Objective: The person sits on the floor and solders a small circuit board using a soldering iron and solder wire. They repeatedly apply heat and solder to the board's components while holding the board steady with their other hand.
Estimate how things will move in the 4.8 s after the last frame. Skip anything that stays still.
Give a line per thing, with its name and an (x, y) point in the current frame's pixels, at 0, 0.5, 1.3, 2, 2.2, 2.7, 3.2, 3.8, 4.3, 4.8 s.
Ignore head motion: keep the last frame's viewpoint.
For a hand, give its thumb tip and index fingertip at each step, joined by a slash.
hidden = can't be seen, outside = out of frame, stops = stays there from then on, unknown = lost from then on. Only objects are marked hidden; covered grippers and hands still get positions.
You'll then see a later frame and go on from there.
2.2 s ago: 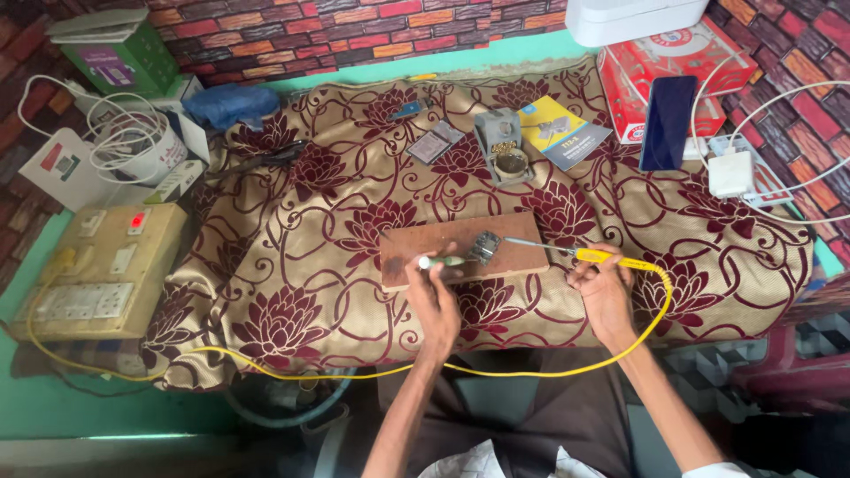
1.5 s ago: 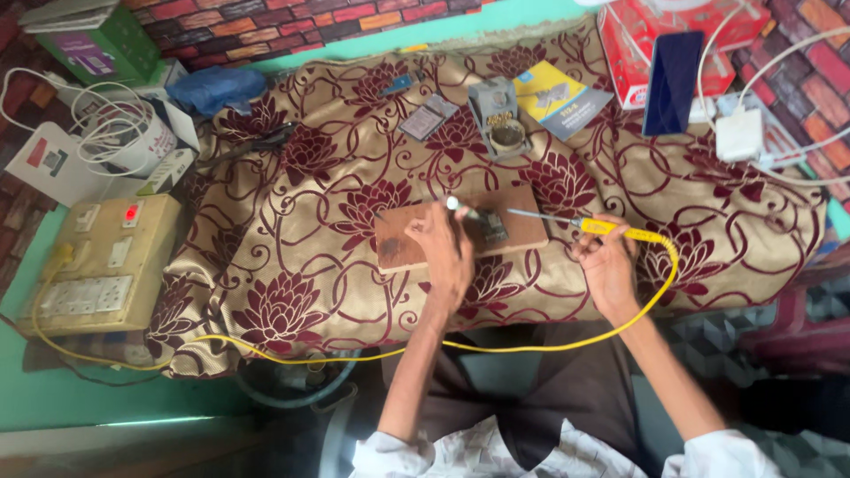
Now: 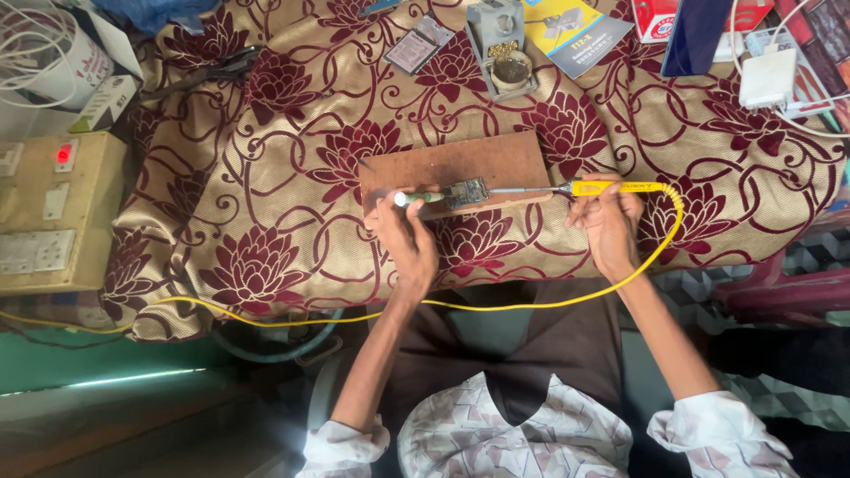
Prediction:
yellow soldering iron: (582, 189) (578, 191) (558, 170) (556, 173) (561, 174) (600, 99) (567, 85) (594, 100) (593, 180) (588, 182)
left hand: (413, 200)/(413, 192) (418, 203)/(417, 193) (430, 206)/(429, 196) (426, 209)/(422, 198) (423, 210)/(420, 193) (418, 199)/(420, 185) (416, 204)/(419, 196) stops
right hand: (613, 168)/(581, 168) (602, 168)/(581, 173) (572, 150)/(569, 167) (565, 149)/(573, 172) (567, 162)/(566, 180) (614, 95)/(614, 79) (570, 74)/(565, 53) (625, 74)/(603, 67) (632, 154)/(597, 160) (626, 154)/(595, 161)

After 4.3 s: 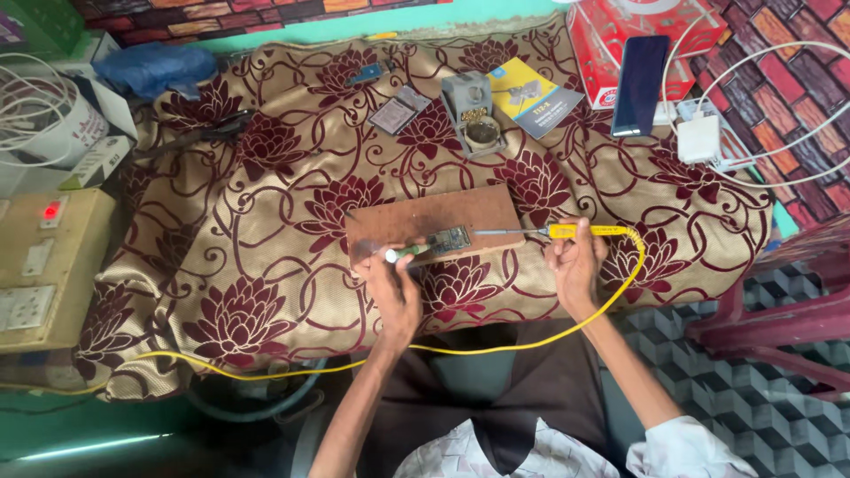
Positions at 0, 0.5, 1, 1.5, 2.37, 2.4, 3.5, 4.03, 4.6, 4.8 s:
yellow soldering iron: (559, 231) (555, 233) (553, 234) (550, 234) (546, 230) (546, 228) (530, 154) (538, 153) (565, 210) (557, 216)
right hand: (590, 208)/(561, 214) (585, 208)/(559, 214) (574, 206)/(555, 216) (570, 213)/(554, 222) (566, 211)/(548, 215) (567, 210)/(548, 214) (538, 148)/(527, 131) (555, 143)/(539, 130) (596, 193)/(572, 197) (587, 194)/(558, 200)

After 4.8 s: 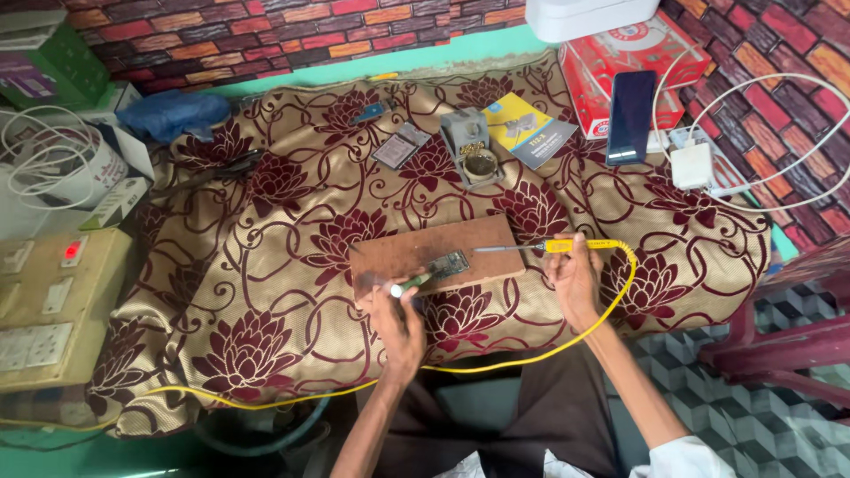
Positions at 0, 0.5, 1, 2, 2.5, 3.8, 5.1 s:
yellow soldering iron: (555, 246) (543, 249) (541, 250) (540, 230) (558, 234) (522, 205) (551, 248)
left hand: (404, 293)/(404, 279) (406, 294)/(407, 280) (404, 293)/(406, 278) (405, 292)/(407, 276) (397, 286)/(397, 274) (393, 270)/(400, 262) (392, 291)/(392, 283)
right hand: (583, 225)/(555, 230) (568, 233)/(541, 235) (563, 233)/(539, 237) (553, 212)/(554, 232) (586, 225)/(560, 225) (525, 209)/(519, 188) (573, 228)/(555, 234)

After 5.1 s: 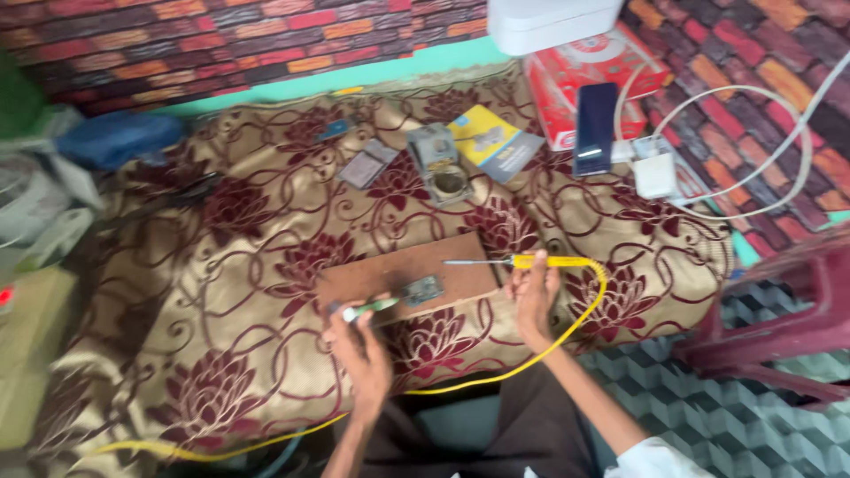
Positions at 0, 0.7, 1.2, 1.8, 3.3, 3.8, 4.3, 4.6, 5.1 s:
yellow soldering iron: (523, 262) (516, 265) (518, 259) (521, 262) (508, 272) (529, 205) (493, 203) (497, 199) (526, 271)
right hand: (543, 242)/(526, 247) (538, 250)/(521, 256) (534, 248)/(516, 249) (543, 243)/(525, 250) (521, 252)/(513, 262) (534, 209)/(536, 194) (494, 201)/(491, 188) (500, 196)/(496, 184) (555, 254)/(528, 255)

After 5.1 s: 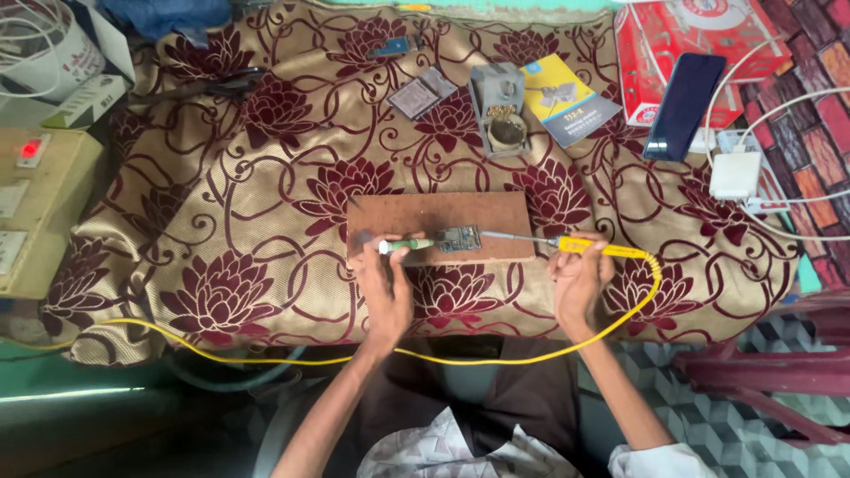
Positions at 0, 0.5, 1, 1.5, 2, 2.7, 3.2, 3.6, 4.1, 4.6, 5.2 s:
yellow soldering iron: (568, 244) (561, 244) (563, 245) (549, 244) (550, 238) (548, 235) (549, 237) (545, 238) (538, 242) (540, 244) (563, 242)
green pen-shaped tool with white cap: (406, 244) (405, 247) (397, 245) (401, 250) (400, 243) (431, 250) (424, 224) (406, 240) (418, 245) (421, 243) (427, 242)
small circuit board: (460, 239) (460, 239) (460, 239) (450, 232) (455, 222) (473, 227) (473, 227) (472, 230) (473, 221) stops
left hand: (395, 252)/(395, 237) (395, 253)/(397, 242) (387, 252)/(387, 240) (393, 261)/(392, 247) (391, 249)/(391, 238) (418, 254)/(419, 246) (406, 239)/(413, 223) (398, 244)/(399, 235) (406, 252)/(411, 243) (408, 252)/(414, 238) (416, 246)/(422, 239)
right hand: (606, 232)/(575, 227) (593, 229)/(567, 226) (595, 229)/(566, 228) (571, 227)/(554, 225) (580, 221)/(557, 221) (572, 222)/(552, 218) (574, 221)/(552, 217) (574, 228)/(550, 220) (559, 233)/(542, 224) (560, 233)/(540, 228) (593, 224)/(571, 223)

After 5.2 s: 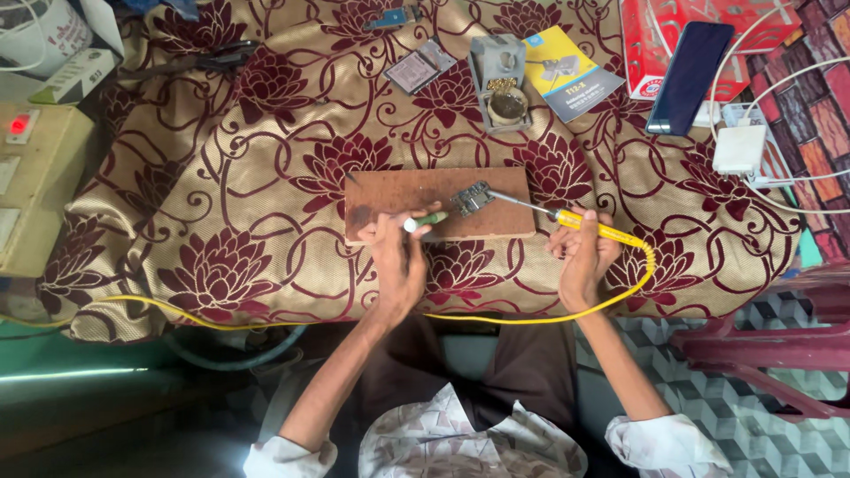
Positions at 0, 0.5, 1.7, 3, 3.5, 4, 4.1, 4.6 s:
yellow soldering iron: (566, 219) (569, 225) (565, 230) (559, 130) (573, 131) (575, 208) (572, 212) (576, 220)
green pen-shaped tool with white cap: (428, 220) (411, 217) (407, 230) (416, 225) (417, 219) (415, 221) stops
left hand: (417, 225)/(422, 217) (401, 223)/(403, 211) (396, 246)/(387, 220) (407, 241)/(411, 217) (408, 230)/(406, 209) (404, 235)/(403, 216) (403, 238)/(404, 219) (399, 240)/(384, 209)
right hand: (597, 200)/(574, 200) (599, 204)/(577, 208) (598, 215)/(574, 214) (563, 122)/(559, 103) (586, 121)/(582, 105) (617, 193)/(587, 187) (611, 196)/(581, 192) (612, 203)/(584, 208)

